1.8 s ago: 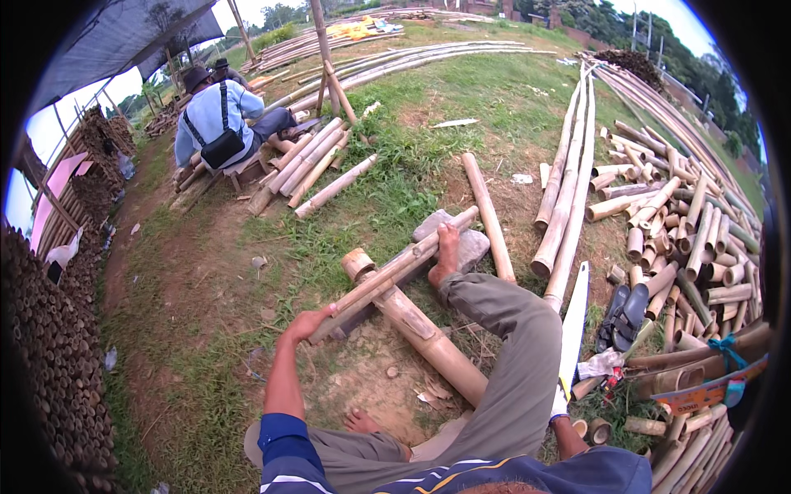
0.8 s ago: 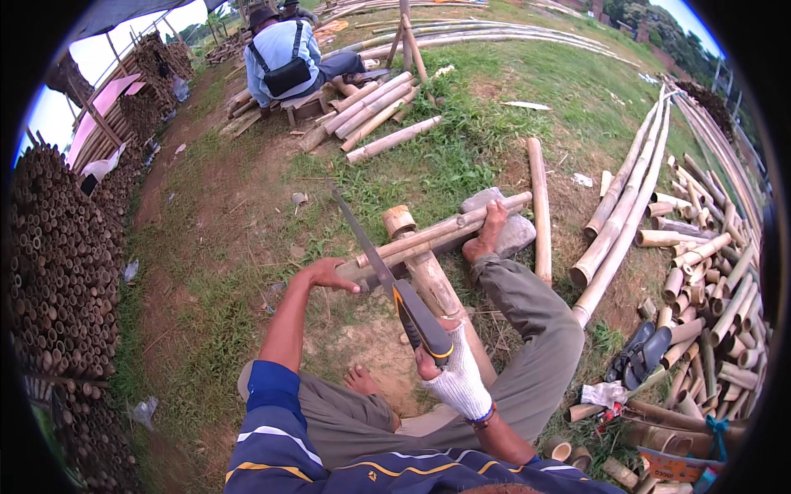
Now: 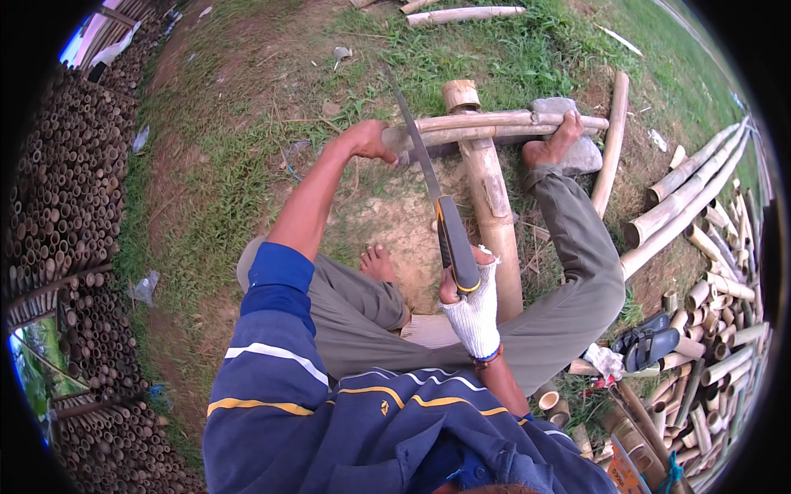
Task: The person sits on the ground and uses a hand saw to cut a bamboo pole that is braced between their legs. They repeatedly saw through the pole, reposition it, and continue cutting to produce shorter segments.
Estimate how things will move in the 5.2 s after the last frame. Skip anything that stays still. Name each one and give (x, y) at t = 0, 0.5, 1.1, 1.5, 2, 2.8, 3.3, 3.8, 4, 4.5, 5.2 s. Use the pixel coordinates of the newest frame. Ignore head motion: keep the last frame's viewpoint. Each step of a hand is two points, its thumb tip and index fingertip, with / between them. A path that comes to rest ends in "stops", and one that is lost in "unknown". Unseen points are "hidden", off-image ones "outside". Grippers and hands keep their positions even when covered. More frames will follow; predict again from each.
hand saw with yellow and black handle: (433, 185) (432, 135) (427, 147) (436, 174) (446, 173) (477, 173) (480, 169) (484, 163) (483, 170) (496, 200) (497, 187)
greenish bamboo pole: (488, 131) (499, 134) (482, 116) (465, 77) (463, 97) (514, 129) (511, 127) (520, 118) (519, 124) (528, 157) (531, 163)
thin bamboo strip: (497, 117) (510, 120) (494, 93) (488, 85) stops
left hand: (392, 164)/(383, 127) (398, 158)/(394, 122) (397, 132)/(392, 138) (409, 195)/(391, 173) (433, 202)/(414, 182) (417, 160)/(419, 130) (418, 153)/(425, 121) (429, 138)/(425, 107) (426, 147)/(425, 113) (428, 193)/(432, 164) (425, 188)/(431, 160)
right hand: (448, 278)/(458, 254) (435, 194)/(455, 169) (446, 221)/(461, 196) (463, 225)/(478, 205) (467, 224)/(484, 204) (490, 240)/(514, 217) (492, 247)/(510, 229) (487, 238)/(499, 218) (487, 243)/(500, 226) (497, 262)/(514, 244) (496, 251)/(516, 233)

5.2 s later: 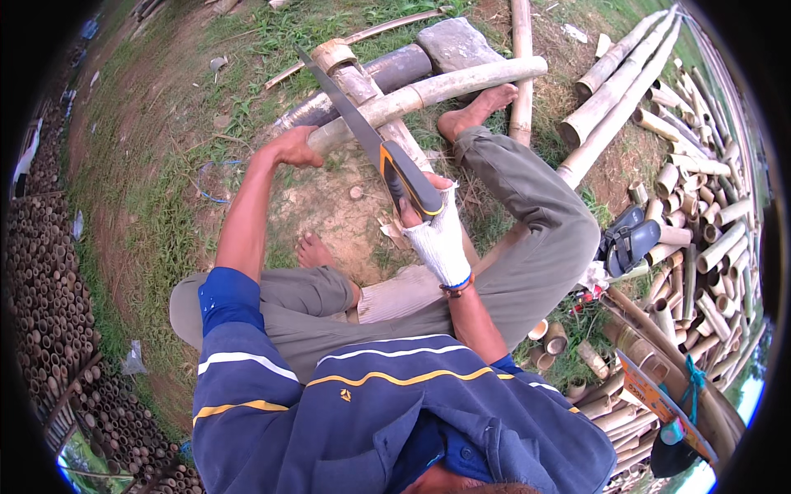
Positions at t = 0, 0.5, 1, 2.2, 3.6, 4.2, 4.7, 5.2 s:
hand saw with yellow and black handle: (368, 138) (364, 136) (368, 127) (380, 124) stops
greenish bamboo pole: (423, 94) (427, 91) (435, 81) (423, 67) (407, 55) (412, 48) (414, 41) (421, 52)
pale cut bamboo segment: (523, 74) (523, 74) (523, 74) (533, 70) (597, 208) stops
flat gray stone: (459, 48) (459, 48) (459, 48) (459, 48) (475, 63) (476, 64) (484, 73) (485, 75)
left hand: (319, 165)/(319, 134) (322, 158)/(317, 126) (333, 162)/(311, 107) (347, 169)/(321, 122) (339, 175)/(320, 143) (341, 172)/(323, 139) stops
right hand: (400, 202)/(416, 175) (392, 209)/(406, 179) (403, 178)/(403, 174) (520, 129)/(526, 135) (482, 65)/(501, 80) (484, 71)/(495, 91) (490, 83)/(484, 83) (482, 91)/(478, 96)

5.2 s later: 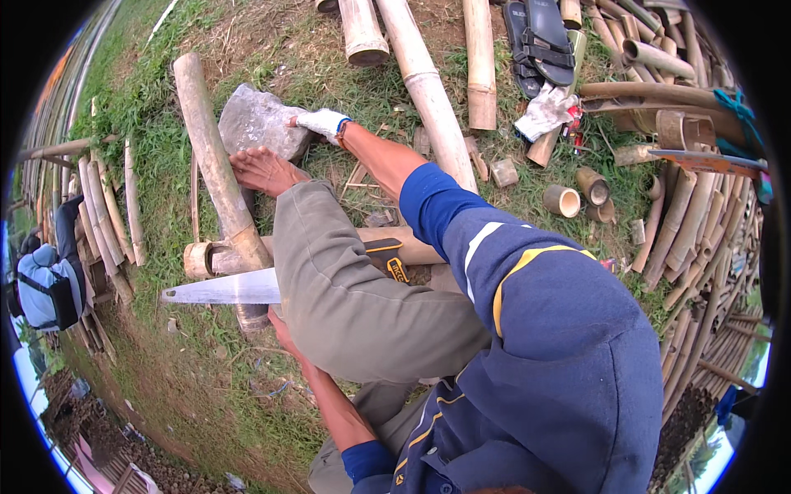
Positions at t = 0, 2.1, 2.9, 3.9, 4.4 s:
hand saw with yellow and black handle: (253, 288) (253, 288) (293, 274) (300, 281) (292, 333)
greenish bamboo pole: (220, 179) (252, 202) (259, 222) (257, 207) (254, 216)
flat gray stone: (262, 123) (280, 115) stops
left hand: (302, 304)/(271, 301) (282, 310)/(248, 287) (284, 328)/(267, 299) (279, 313)/(251, 311) (280, 303)/(260, 308)
right hand: (284, 125)/(294, 122) (462, 69)/(445, 58) (388, 286)/(372, 267) (373, 284)/(357, 260) (341, 371)/(319, 346)

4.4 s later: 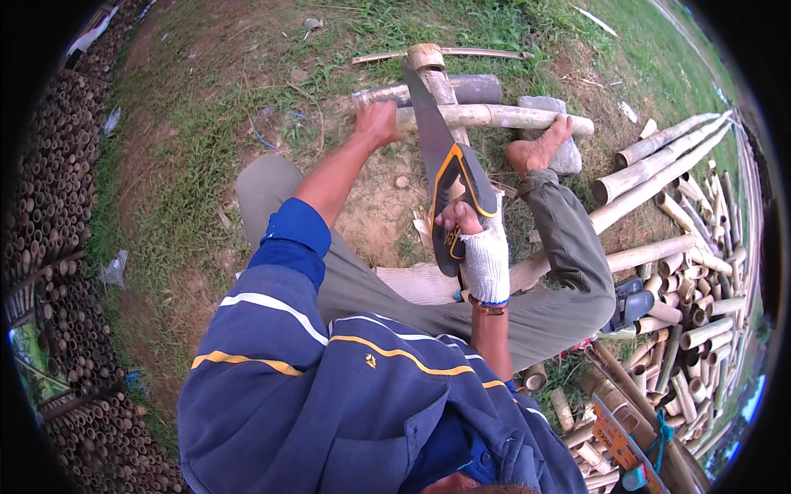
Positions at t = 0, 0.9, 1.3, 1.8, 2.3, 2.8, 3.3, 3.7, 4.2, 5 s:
hand saw with yellow and black handle: (441, 154) (429, 165) (432, 153) (423, 163) (416, 158) (436, 209) (432, 191) (420, 100) (420, 131) (417, 102)
right hand: (458, 204)/(462, 182) (433, 219)/(451, 197) (440, 212)/(456, 189) (429, 222)/(447, 194) (418, 212)/(440, 178) (447, 284)/(465, 251) (444, 263)/(459, 231) (426, 156)/(435, 136) (433, 195)/(447, 167) (427, 155)/(444, 130)

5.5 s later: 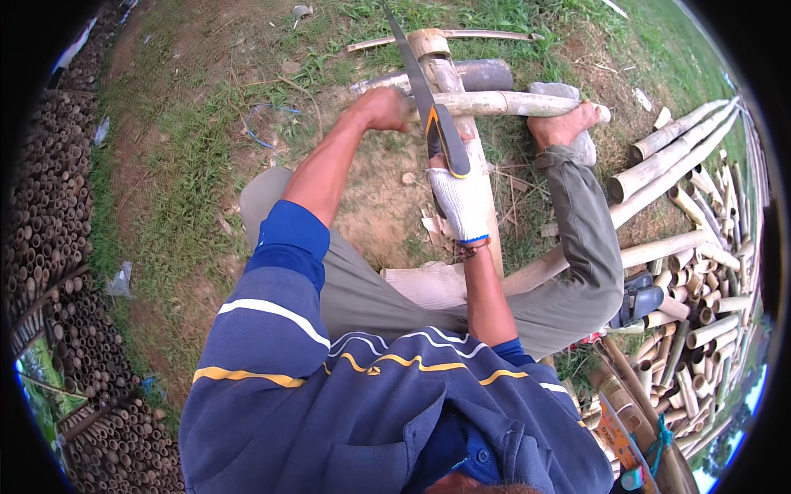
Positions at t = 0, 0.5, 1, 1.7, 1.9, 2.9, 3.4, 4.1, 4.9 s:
hand saw with yellow and black handle: (425, 101) (446, 198) (449, 218) (454, 219) (429, 112) (464, 215) (428, 145) (442, 191) (453, 225)
left hand: (403, 129)/(397, 114) (399, 137)/(390, 116) (400, 137)/(392, 120) (399, 130)/(389, 110) (405, 128)/(396, 107) (407, 135)/(395, 123) (399, 136)/(387, 127) (403, 136)/(393, 123) (402, 138)/(394, 119)
right hand: (438, 166)/(451, 139) (457, 256)/(472, 223) (458, 303)/(473, 270) (467, 297)/(483, 263) (439, 184)/(454, 152) (474, 293)/(490, 266) (450, 217)/(460, 189) (458, 270)/(473, 239) (468, 305)/(481, 272)

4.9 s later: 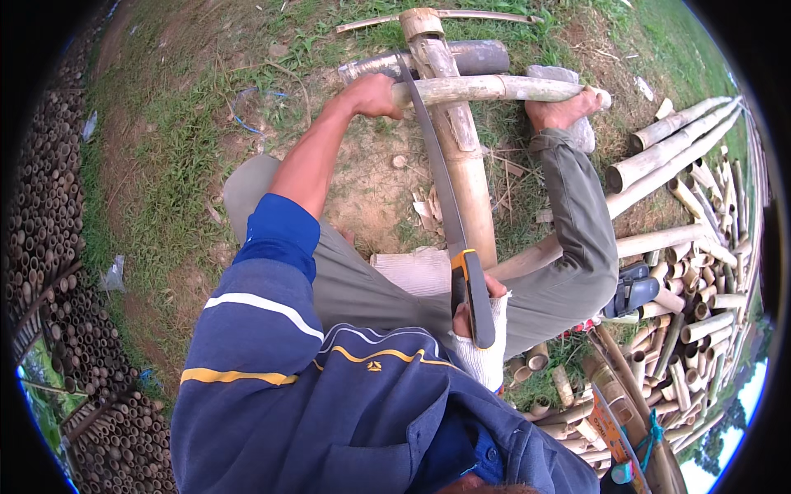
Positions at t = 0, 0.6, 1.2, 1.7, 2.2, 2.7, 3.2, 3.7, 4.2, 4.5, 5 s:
hand saw with yellow and black handle: (447, 210) (448, 223) (449, 212) (437, 173) (416, 90) (419, 92) (447, 191) (453, 222) (422, 115) (440, 180) (455, 229)
right hand: (461, 293)/(475, 260) (452, 300)/(467, 264) (462, 297)/(479, 259) (455, 260)/(468, 229) (428, 160)/(444, 132) (433, 168)/(445, 138) (457, 267)/(472, 233) (462, 296)/(479, 258) (433, 188)/(449, 158) (451, 248)/(466, 214) (461, 303)/(478, 264)

